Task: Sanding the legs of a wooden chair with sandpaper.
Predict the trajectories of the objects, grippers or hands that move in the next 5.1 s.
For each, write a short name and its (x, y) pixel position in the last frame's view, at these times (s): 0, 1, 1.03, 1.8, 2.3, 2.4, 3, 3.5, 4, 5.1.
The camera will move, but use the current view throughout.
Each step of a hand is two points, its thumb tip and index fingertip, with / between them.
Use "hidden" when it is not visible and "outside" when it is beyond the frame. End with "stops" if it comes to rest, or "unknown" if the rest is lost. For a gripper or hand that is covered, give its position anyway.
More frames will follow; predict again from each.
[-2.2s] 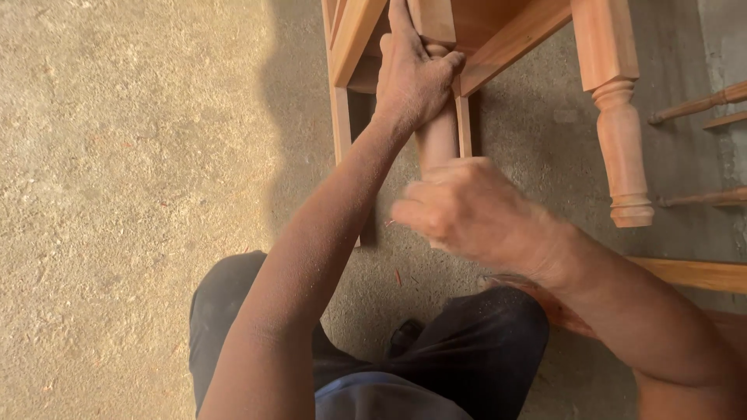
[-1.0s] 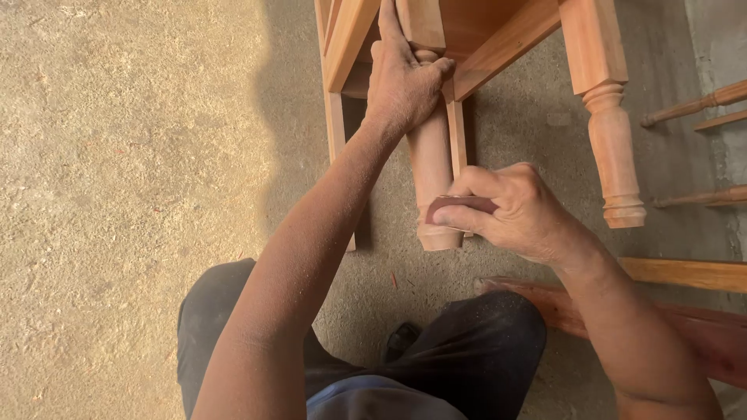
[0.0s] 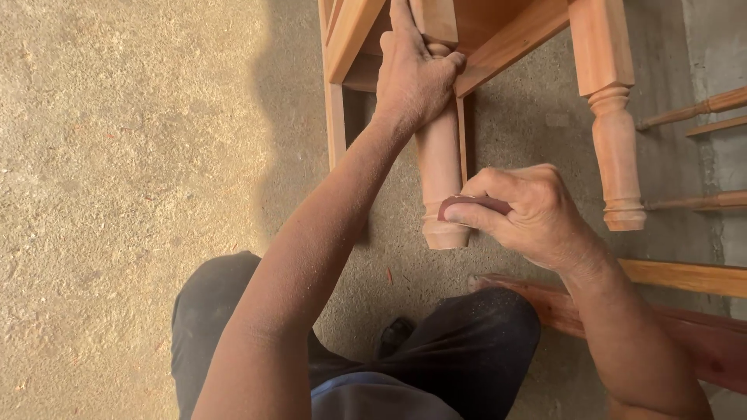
folded reddish-brown sandpaper: (472, 204) (385, 190) (384, 192) (397, 181) (376, 193) (389, 191) (401, 174) (401, 175) (389, 179) (377, 181)
left hand: (458, 60)/outside (454, 44)/outside (454, 43)/outside (449, 47)/outside (445, 44)/outside (447, 45)/outside (441, 41)/(406, 4) (434, 40)/outside (437, 37)/outside (436, 37)/outside
right hand: (445, 213)/(459, 205) (397, 194)/(420, 188) (398, 195)/(418, 188) (391, 200)/(406, 184) (382, 205)/(393, 193) (383, 212)/(405, 195) (393, 197)/(406, 183) (394, 184)/(417, 178) (387, 197)/(411, 181) (366, 204)/(387, 189)

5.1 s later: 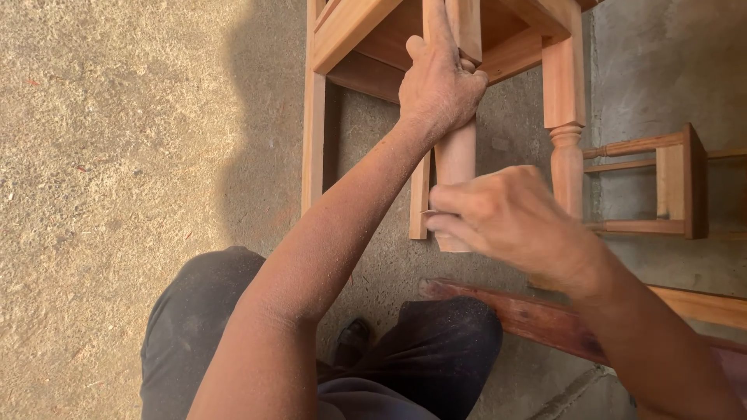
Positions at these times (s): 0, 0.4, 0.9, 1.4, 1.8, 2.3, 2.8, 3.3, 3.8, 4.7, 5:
folded reddish-brown sandpaper: (434, 212) (422, 215) (529, 205) (473, 216) (502, 233) (418, 207) (453, 201) (413, 201) (434, 201) (482, 214) (470, 211)
left hand: (472, 75)/outside (471, 75)/outside (467, 77)/outside (455, 88)/outside (438, 89)/outside (446, 81)/outside (459, 69)/outside (463, 67)/outside (465, 71)/outside (457, 84)/outside (450, 87)/outside
right hand: (423, 232)/(442, 220) (424, 227)/(438, 209) (501, 225)/(512, 219) (446, 222)/(464, 214) (482, 236)/(491, 234) (425, 216)/(444, 208) (441, 213)/(454, 204) (429, 200)/(444, 191) (432, 219)/(445, 209) (470, 231)/(478, 223) (461, 226)/(468, 217)

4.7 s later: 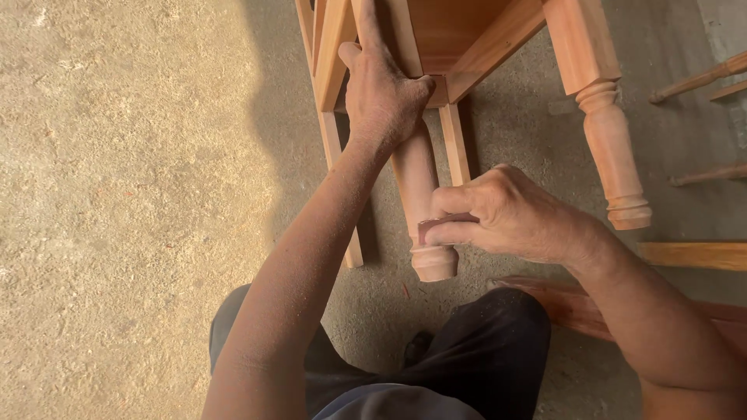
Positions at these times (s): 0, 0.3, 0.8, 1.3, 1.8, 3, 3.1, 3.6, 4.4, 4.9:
folded reddish-brown sandpaper: (444, 222) (432, 220) (398, 227) (381, 218) (368, 213) (376, 215) (352, 226) (373, 221) (340, 228) (374, 224)
left hand: (421, 85)/outside (417, 89)/outside (425, 86)/(362, 1) (422, 75)/(380, 20) (420, 68)/(390, 17) (419, 77)/(371, 1) (414, 78)/(368, 5) (407, 71)/(370, 24) (400, 78)/(361, 24) (409, 81)/(361, 19)
right hand: (431, 241)/(442, 232) (423, 238)/(432, 227) (399, 236)/(423, 226) (387, 227)/(413, 211) (370, 229)/(386, 213) (367, 217)/(389, 210) (361, 231)/(385, 221) (364, 235)/(381, 225) (345, 236)/(361, 228) (365, 238)/(387, 226)

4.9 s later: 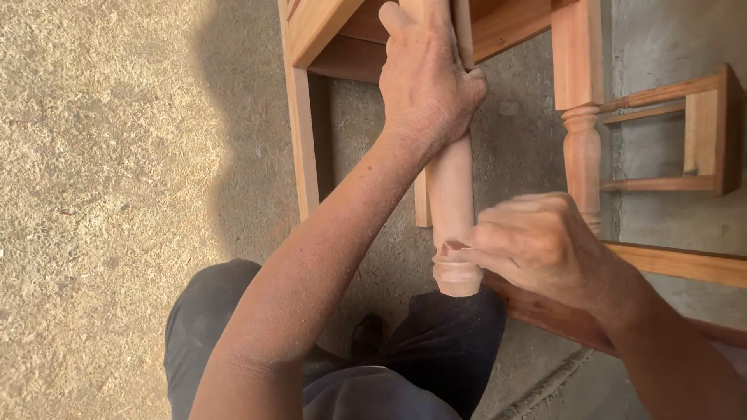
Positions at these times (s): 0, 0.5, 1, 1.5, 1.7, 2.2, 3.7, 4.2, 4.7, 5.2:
folded reddish-brown sandpaper: (455, 246) (439, 264) (498, 278) (491, 277) (471, 263) (486, 257) (495, 186) (499, 153) (500, 280) (544, 384)
left hand: (469, 77)/outside (445, 98)/outside (447, 105)/outside (456, 105)/outside (468, 112)/outside (489, 114)/outside outside/(435, 1) outside/(488, 16) (506, 70)/(489, 74) (495, 75)/(489, 79)
right hand: (444, 259)/(471, 251) (434, 272)/(464, 262) (485, 294)/(513, 282) (474, 292)/(485, 285) (462, 279)/(464, 275) (479, 270)/(473, 262) (481, 205)/(479, 194) (470, 157)/(500, 176) (478, 272)/(504, 288) (521, 368)/(527, 383)

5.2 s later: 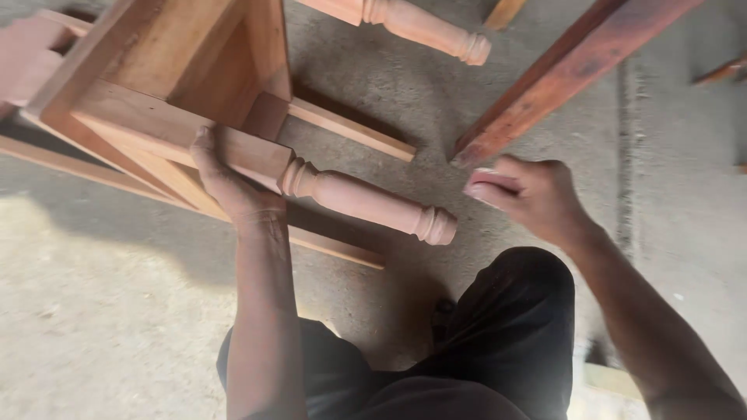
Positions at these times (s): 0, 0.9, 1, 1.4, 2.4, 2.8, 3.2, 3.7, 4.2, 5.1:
folded reddish-brown sandpaper: (490, 180) (375, 183) (456, 161) (363, 131) (368, 144) (370, 125) (384, 123) (367, 153) (358, 149) (361, 166)
left hand: (200, 135)/(219, 112) (212, 169)/(241, 204) (216, 132)/(199, 145) (304, 115)/(270, 151) (289, 111)/(265, 126) (292, 117)/(268, 133) (295, 116)/(264, 136) stops
right hand: (464, 194)/(483, 192) (372, 198)/(379, 195) (434, 177)/(441, 170) (353, 128)/(373, 136) (363, 133)/(371, 159) (366, 118)/(381, 136) (375, 137)/(400, 150) (351, 138)/(371, 157) (353, 140)/(368, 155) (346, 146)/(368, 167)

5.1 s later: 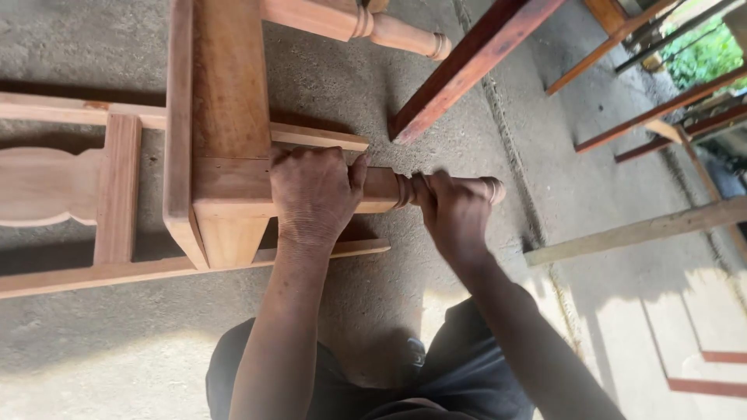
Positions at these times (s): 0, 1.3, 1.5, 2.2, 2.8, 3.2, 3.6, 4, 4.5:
folded reddish-brown sandpaper: (425, 184) (426, 147) (442, 183) (436, 171) (430, 163) (417, 153) (418, 154) (422, 157) (484, 167)
left hand: (367, 157)/(330, 179) (367, 154)/(330, 173) (365, 154)/(326, 177) (372, 152)/(329, 178) (369, 152)/(330, 177) (368, 152)/(329, 178) (372, 149)/(332, 173) (362, 152)/(316, 195) (347, 153)/(322, 182)
right hand: (409, 172)/(428, 184) (415, 152)/(434, 160) (429, 169)/(444, 182) (426, 161)/(439, 172) (422, 158)/(435, 174) (411, 150)/(426, 158) (415, 159)/(433, 158) (416, 168)/(426, 166) (475, 174)/(486, 181)

